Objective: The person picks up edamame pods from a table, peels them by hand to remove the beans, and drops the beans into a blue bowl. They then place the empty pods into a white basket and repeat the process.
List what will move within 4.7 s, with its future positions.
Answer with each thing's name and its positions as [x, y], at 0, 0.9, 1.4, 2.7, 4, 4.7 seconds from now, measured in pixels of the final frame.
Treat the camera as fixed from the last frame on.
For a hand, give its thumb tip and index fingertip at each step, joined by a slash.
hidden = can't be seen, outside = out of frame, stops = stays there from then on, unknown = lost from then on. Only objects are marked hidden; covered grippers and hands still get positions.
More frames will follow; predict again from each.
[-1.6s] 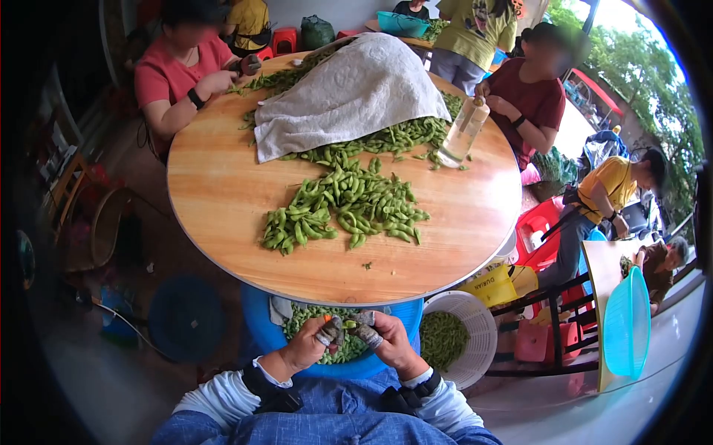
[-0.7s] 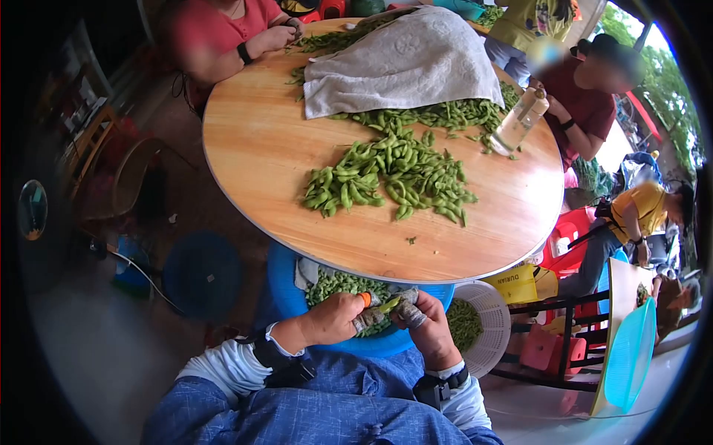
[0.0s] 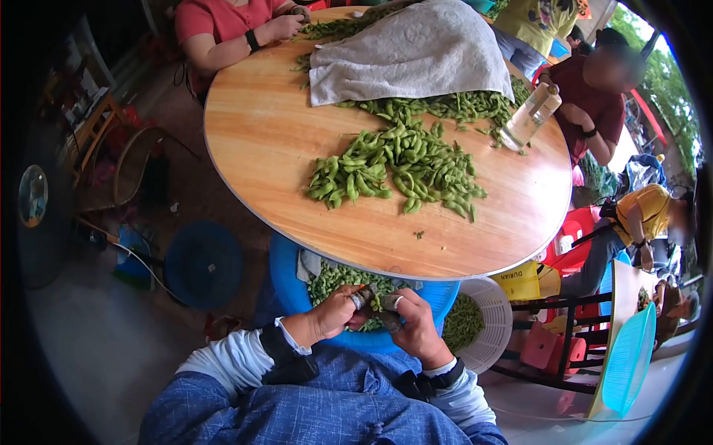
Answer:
left hand: [369, 290]/[377, 300] [366, 295]/[376, 294] [369, 294]/[373, 296] [403, 188]/[402, 189] [384, 304]/[391, 286] [378, 309]/[382, 292]
right hand: [383, 313]/[384, 304] [389, 306]/[386, 298] [383, 299]/[381, 298] [456, 309]/[453, 302] [412, 298]/[400, 296] [405, 301]/[401, 295]

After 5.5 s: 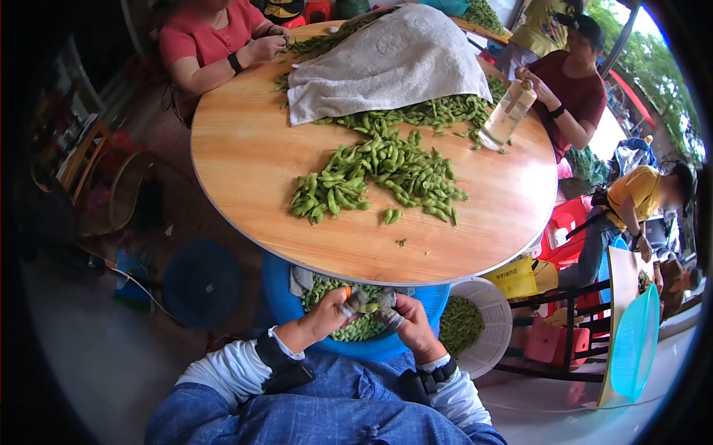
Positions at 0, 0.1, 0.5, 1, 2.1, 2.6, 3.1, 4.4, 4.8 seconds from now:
green edamame pod: [369, 308] [363, 309] [368, 303] [409, 302] hidden hidden hidden hidden hidden
green edamame pod: [388, 216] [388, 216] [388, 216] [388, 216] [380, 300] [383, 305] [384, 304] [367, 300] [373, 301]
left hand: [365, 302]/[368, 304] [378, 314]/[375, 308] [362, 304]/[367, 304] [346, 312]/[355, 296] [367, 309]/[376, 290] [370, 312]/[373, 294] [369, 311]/[364, 304] [360, 295]/[367, 287] [366, 302]/[376, 284]
right hand: [380, 311]/[372, 307] [378, 312]/[374, 310] [375, 308]/[373, 312] [421, 305]/[417, 307] [392, 305]/[384, 299] [389, 307]/[383, 298] [392, 306]/[385, 301] [370, 310]/[368, 299] [378, 307]/[372, 294]

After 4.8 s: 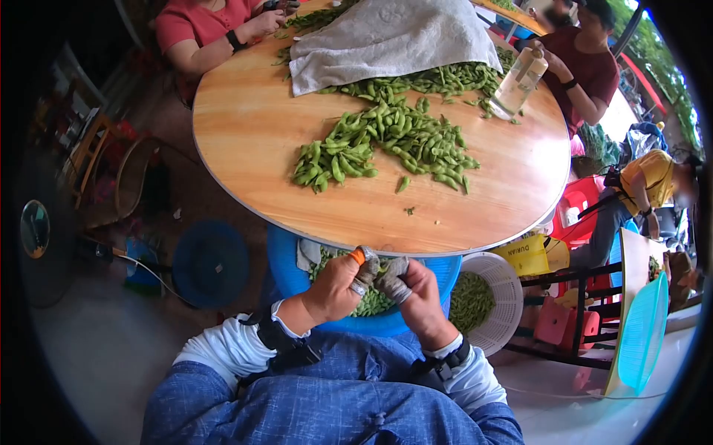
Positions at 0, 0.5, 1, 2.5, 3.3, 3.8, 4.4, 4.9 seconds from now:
green edamame pod: [403, 184] [403, 184] [403, 184] hidden [387, 238] [398, 260] [399, 269] [396, 276]
left hand: [371, 273]/[383, 255] [374, 268]/[373, 270] [371, 268]/[360, 267] [398, 182]/[410, 177] [375, 244]/[383, 212] [387, 272]/[396, 255] [374, 278]/[371, 277] [376, 284]/[374, 281]
right hand: [384, 279]/[378, 265] [386, 283]/[380, 267] [382, 274]/[377, 269] [476, 302]/[476, 296] [413, 254]/[406, 230] [412, 267]/[406, 249] [409, 271]/[400, 270] [400, 277]/[396, 266]

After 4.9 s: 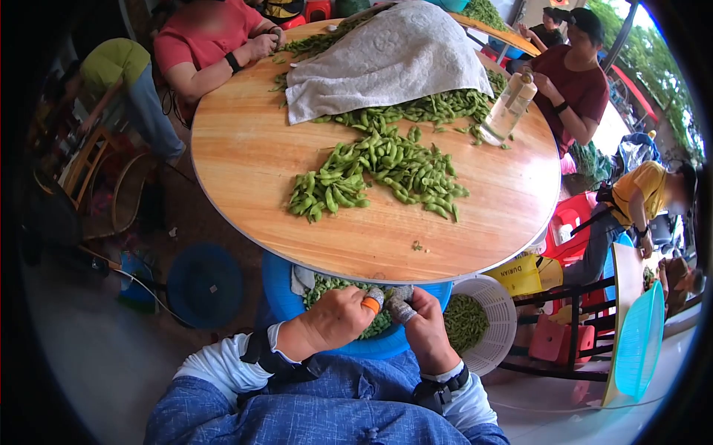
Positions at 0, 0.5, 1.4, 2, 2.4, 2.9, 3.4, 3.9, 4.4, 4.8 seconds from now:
green edamame pod: hidden hidden hidden hidden hidden [390, 292] [385, 298] [386, 295] [384, 300] [368, 301]
left hand: [367, 311]/[366, 308] [373, 302]/[375, 301] [322, 313]/[336, 298] [384, 212]/[388, 207] [399, 201]/[399, 201] [380, 298]/[383, 293] [374, 310]/[378, 298] [374, 306]/[380, 294] [374, 313]/[382, 299] [377, 313]/[382, 299]
right hand: [390, 304]/[386, 294] [382, 314]/[383, 304] [504, 280]/[513, 267] [501, 234]/[505, 224] [478, 301]/[475, 290] [405, 305]/[396, 296] [395, 311]/[389, 301] [392, 302]/[387, 293] [391, 309]/[384, 298] [381, 309]/[375, 298]

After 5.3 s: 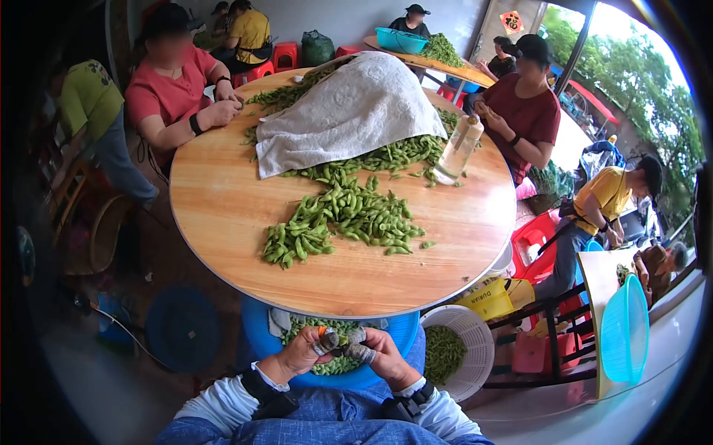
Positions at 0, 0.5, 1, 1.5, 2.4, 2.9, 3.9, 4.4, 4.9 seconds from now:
green edamame pod: [343, 343] [350, 336] [345, 341] [340, 342] [345, 337] [338, 343] [332, 343] [336, 333] [430, 320]
left hand: [336, 340]/[335, 348] [339, 352]/[339, 340] [336, 346]/[339, 352] [329, 339]/[337, 346] [339, 342]/[337, 350] [332, 347]/[333, 355] [328, 334]/[328, 336] [331, 333]/[337, 324] [327, 350]/[332, 336]
right hand: [353, 350]/[343, 342] [354, 345]/[347, 342] [349, 350]/[344, 343] [345, 352]/[346, 344] [346, 340]/[346, 341] [343, 350]/[339, 346] [337, 346]/[335, 349] [339, 339]/[335, 341] [434, 326]/[429, 323]

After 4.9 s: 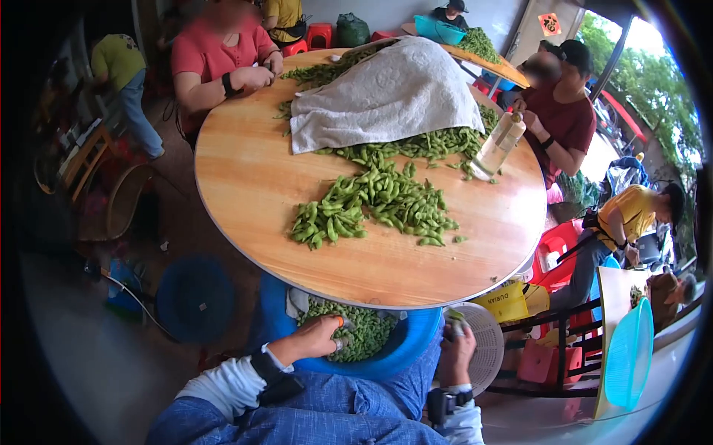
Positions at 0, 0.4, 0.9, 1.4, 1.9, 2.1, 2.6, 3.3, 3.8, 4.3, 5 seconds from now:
green edamame pod: hidden hidden hidden [378, 319] [378, 328] [375, 329] [376, 338] [372, 344] [366, 345] [358, 330] [365, 331]
left hand: [347, 338]/[354, 324] [413, 239]/[413, 233] [413, 241]/[413, 234] [376, 320]/[374, 297] [372, 341]/[379, 337] [360, 342]/[365, 329] [346, 346]/[352, 335] [349, 344]/[348, 339] [357, 354]/[353, 342] [364, 339]/[362, 331] [376, 327]/[375, 330]
right hand: [457, 323]/[452, 320] [455, 342]/[453, 339] [447, 348]/[444, 340] [387, 329]/[379, 311] [388, 335]/[382, 320] [392, 335]/[383, 324] [394, 338]/[384, 341] [387, 348]/[380, 349] [375, 351]/[370, 339] [369, 352]/[364, 344] [381, 340]/[370, 330]

